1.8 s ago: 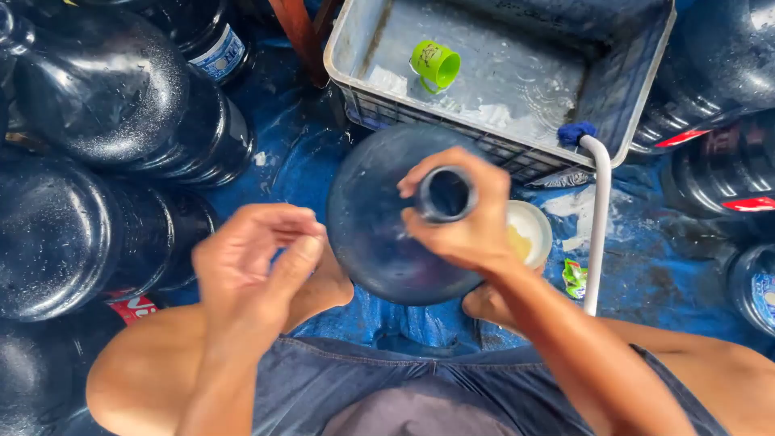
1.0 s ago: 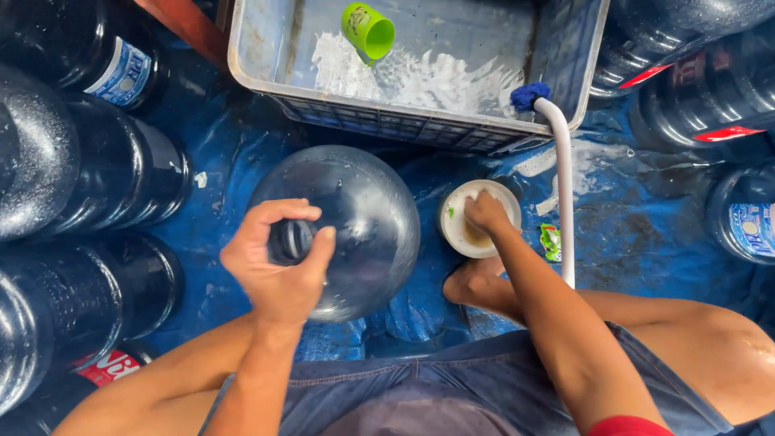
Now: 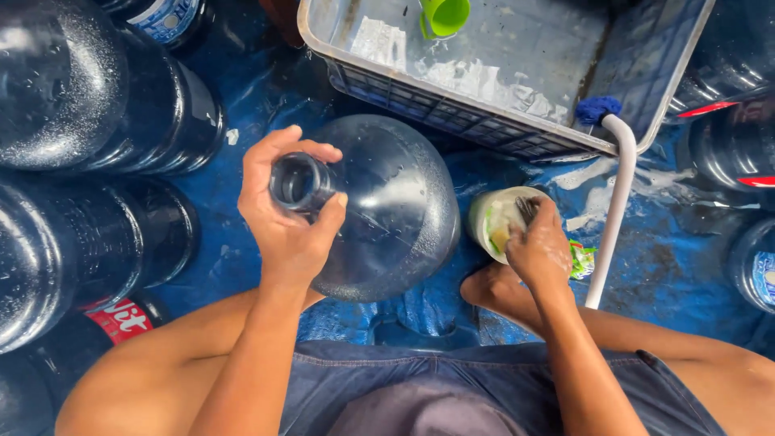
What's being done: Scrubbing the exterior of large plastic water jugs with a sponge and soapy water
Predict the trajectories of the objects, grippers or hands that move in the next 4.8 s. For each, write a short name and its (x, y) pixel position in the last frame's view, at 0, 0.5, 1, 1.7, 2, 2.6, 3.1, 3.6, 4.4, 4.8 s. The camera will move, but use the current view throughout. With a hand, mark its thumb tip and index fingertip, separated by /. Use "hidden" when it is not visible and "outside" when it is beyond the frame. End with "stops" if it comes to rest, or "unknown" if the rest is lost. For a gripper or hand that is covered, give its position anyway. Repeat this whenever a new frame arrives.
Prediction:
large clear blue plastic water jug: (369, 206) (368, 200) (364, 204) (348, 209) (348, 210) (345, 212) (347, 214) (345, 216) (346, 206) (339, 203)
small gray-brown scrubbing sponge: (526, 212) (398, 271) (438, 246) (412, 266) (377, 269) (431, 205) (360, 250) (398, 198) (433, 188) (418, 196)
left hand: (345, 191)/(301, 135) (343, 163)/(321, 145) (334, 170)/(318, 154) (320, 174)/(305, 164) (321, 175)/(309, 164) (319, 179)/(307, 165) (345, 187)/(334, 172) (345, 185)/(336, 173) (313, 168)/(294, 152) (302, 164)/(280, 142)
right hand: (513, 226)/(533, 202) (404, 292)/(393, 276) (451, 269)/(436, 241) (420, 295)/(412, 269) (411, 286)/(367, 267) (441, 226)/(431, 197) (405, 273)/(351, 245) (430, 226)/(391, 188) (436, 208)/(435, 178) (417, 220)/(420, 189)

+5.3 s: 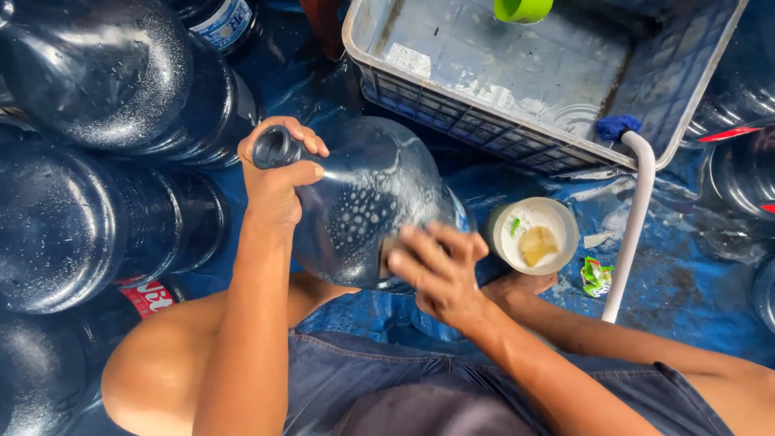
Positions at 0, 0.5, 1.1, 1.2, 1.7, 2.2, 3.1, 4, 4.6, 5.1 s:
large clear blue plastic water jug: (367, 202) (362, 209) (365, 215) (366, 216) (370, 222) (360, 220) (361, 217) (395, 231) (415, 238) (406, 238)
small gray-brown scrubbing sponge: (391, 256) (422, 256) (375, 233) (389, 264) (430, 197) (415, 229) (438, 234) (412, 244) (420, 184) (453, 180)
left hand: (326, 169)/(300, 147) (319, 185)/(294, 155) (338, 193)/(323, 165) (337, 194)/(322, 168) (346, 202)/(331, 176) (330, 201)/(318, 172) (316, 192)/(300, 159) (381, 225)/(381, 194) (421, 230)/(420, 208) (390, 224)/(361, 189)
right hand: (417, 277)/(386, 257) (438, 293)/(423, 251) (419, 257)/(362, 233) (434, 300)/(389, 263) (461, 224)/(423, 189) (434, 266)/(416, 227) (442, 255)/(441, 233) (449, 288)/(410, 242) (430, 214)/(425, 167) (479, 212)/(452, 170)

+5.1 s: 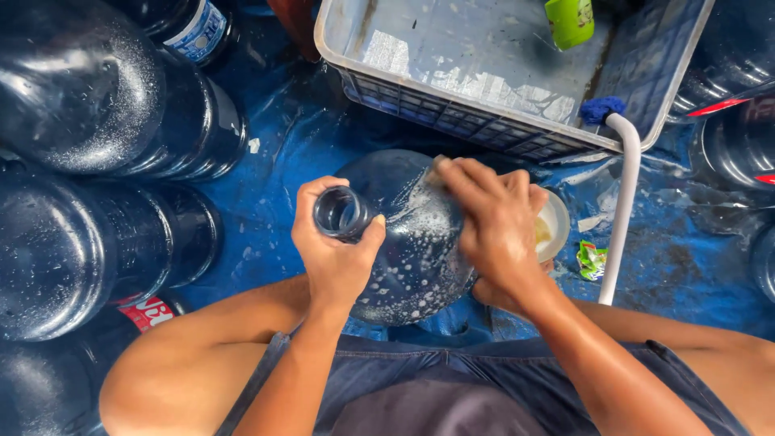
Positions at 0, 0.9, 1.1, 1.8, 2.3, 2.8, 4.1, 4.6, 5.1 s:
large clear blue plastic water jug: (395, 235) (380, 228) (374, 223) (367, 217) (374, 233) (375, 225) (357, 219) (373, 235) (379, 242)
small gray-brown scrubbing sponge: (438, 172) (432, 210) (455, 224) (418, 267) (440, 206) (379, 259) (429, 255) (392, 227) (403, 241)
left hand: (378, 222)/(345, 189) (350, 194)/(327, 166) (334, 183)/(311, 155) (326, 169)/(303, 142) (351, 201)/(335, 167) (345, 200)/(327, 173) (316, 192)/(295, 160) (359, 217)/(348, 188) (360, 235)/(357, 201)
right hand: (467, 203)/(437, 162) (458, 235)/(433, 206) (469, 245)/(455, 221) (431, 290)/(415, 272) (464, 231)/(437, 199) (422, 279)/(369, 261) (441, 266)/(420, 251) (440, 251)/(380, 227) (449, 282)/(401, 242)

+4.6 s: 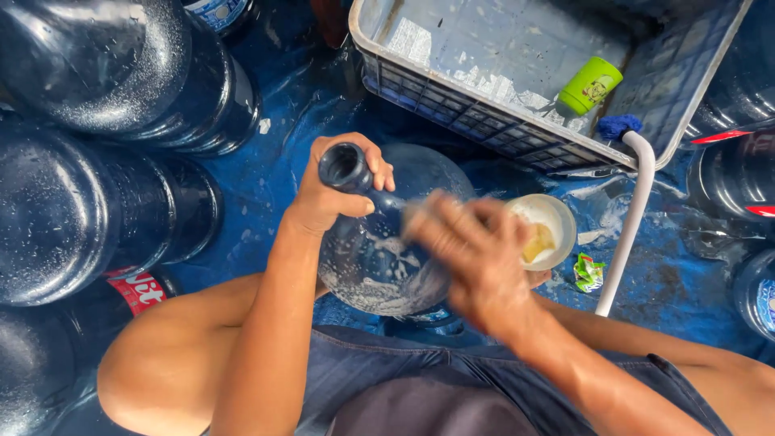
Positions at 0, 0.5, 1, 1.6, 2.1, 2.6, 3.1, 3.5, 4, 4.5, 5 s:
large clear blue plastic water jug: (392, 226) (401, 234) (412, 236) (425, 233) (394, 218) (383, 220) stops
small gray-brown scrubbing sponge: (414, 220) (421, 236) (441, 201) (466, 157) (412, 264) (447, 247) (466, 204) (461, 217) (397, 236) (410, 252) (455, 211)
left hand: (380, 207)/(373, 177) (382, 224)/(384, 189) (407, 227)/(409, 192) (423, 212)/(406, 161) (364, 156)/(330, 128) (359, 158)/(335, 132) (369, 166)/(353, 134) (361, 160)/(341, 128) (363, 162)/(347, 130) (373, 174)/(359, 137) (366, 174)/(351, 136)
right hand: (459, 250)/(404, 218) (462, 282)/(422, 236) (451, 245)/(443, 195) (486, 192)/(467, 145) (443, 301)/(412, 267) (455, 278)/(445, 246) (476, 232)/(471, 202) (468, 243)/(457, 216) (429, 267)/(391, 236) (456, 275)/(413, 252) (468, 236)/(457, 204)

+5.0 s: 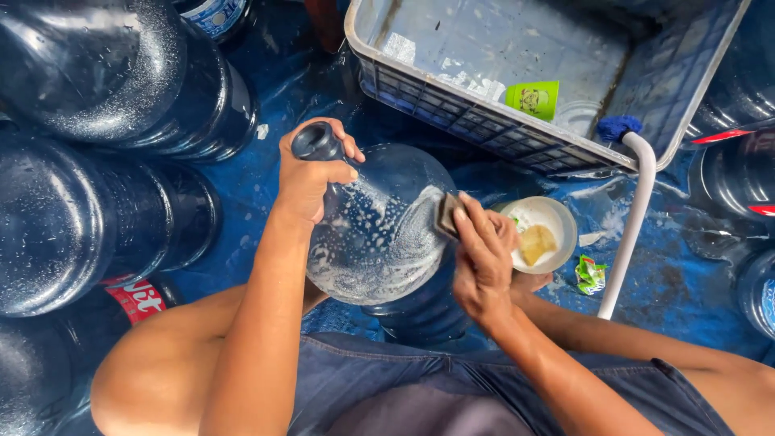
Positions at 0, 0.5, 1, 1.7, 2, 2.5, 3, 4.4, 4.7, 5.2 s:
large clear blue plastic water jug: (381, 225) (373, 219) (373, 227) (376, 227) (371, 226) (368, 226) (378, 230) (395, 226) (402, 221) (389, 223)
small gray-brown scrubbing sponge: (449, 216) (417, 248) (444, 239) (437, 253) (425, 274) (456, 217) (514, 212) (425, 160) (412, 207) (415, 192)
left hand: (359, 179)/(343, 141) (348, 172)/(332, 134) (348, 186)/(333, 148) (348, 202)/(336, 163) (337, 200)/(327, 161) (331, 197)/(318, 156) (356, 210)/(343, 169) (408, 203)/(401, 200) (402, 195)/(395, 192) (378, 170)/(360, 143)
right hand: (463, 241)/(451, 209) (431, 276)/(413, 247) (464, 266)/(442, 236) (461, 277)/(432, 252) (437, 302)/(418, 279) (463, 243)/(459, 214) (523, 235)/(518, 203) (427, 194)/(427, 157) (399, 244)/(416, 200) (446, 240)/(422, 191)

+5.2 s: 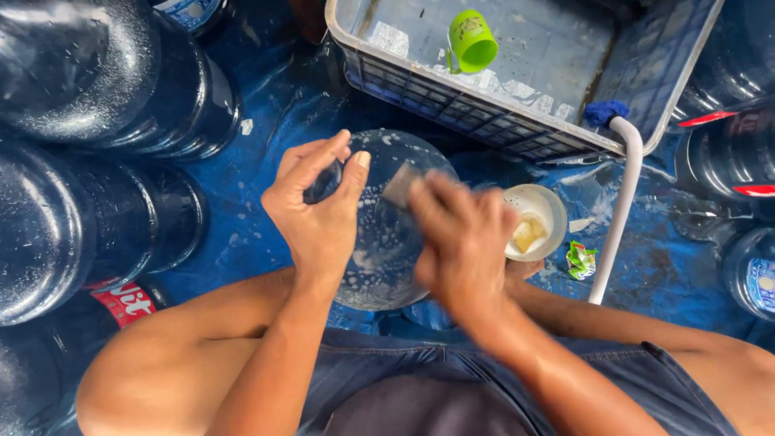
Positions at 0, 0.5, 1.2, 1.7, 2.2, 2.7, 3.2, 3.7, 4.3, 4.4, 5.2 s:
large clear blue plastic water jug: (378, 218) (354, 218) (353, 210) (352, 200) (352, 211) (352, 224) (349, 221) (346, 227) (359, 233) (361, 230) (377, 234)
small gray-brown scrubbing sponge: (403, 185) (414, 168) (434, 202) (372, 243) (366, 271) (418, 227) (414, 220) (411, 265) (387, 207) (359, 259) (387, 164)
left hand: (365, 164)/(345, 136) (311, 154)/(291, 139) (307, 157)/(283, 138) (295, 138)/(271, 120) (304, 158)/(280, 135) (318, 180)/(299, 155) (304, 172)/(284, 145) (300, 186)/(282, 157) (346, 194)/(332, 171) (339, 196)/(332, 167) (377, 188)/(376, 165)
right hand: (436, 234)/(410, 184) (439, 198)/(419, 167) (444, 224)/(433, 200) (396, 269)/(374, 248) (412, 283)/(367, 274) (459, 242)/(418, 219) (431, 251)/(414, 222) (432, 297)/(413, 266) (438, 240)/(381, 211) (421, 295)/(367, 257) (391, 193)/(398, 148)

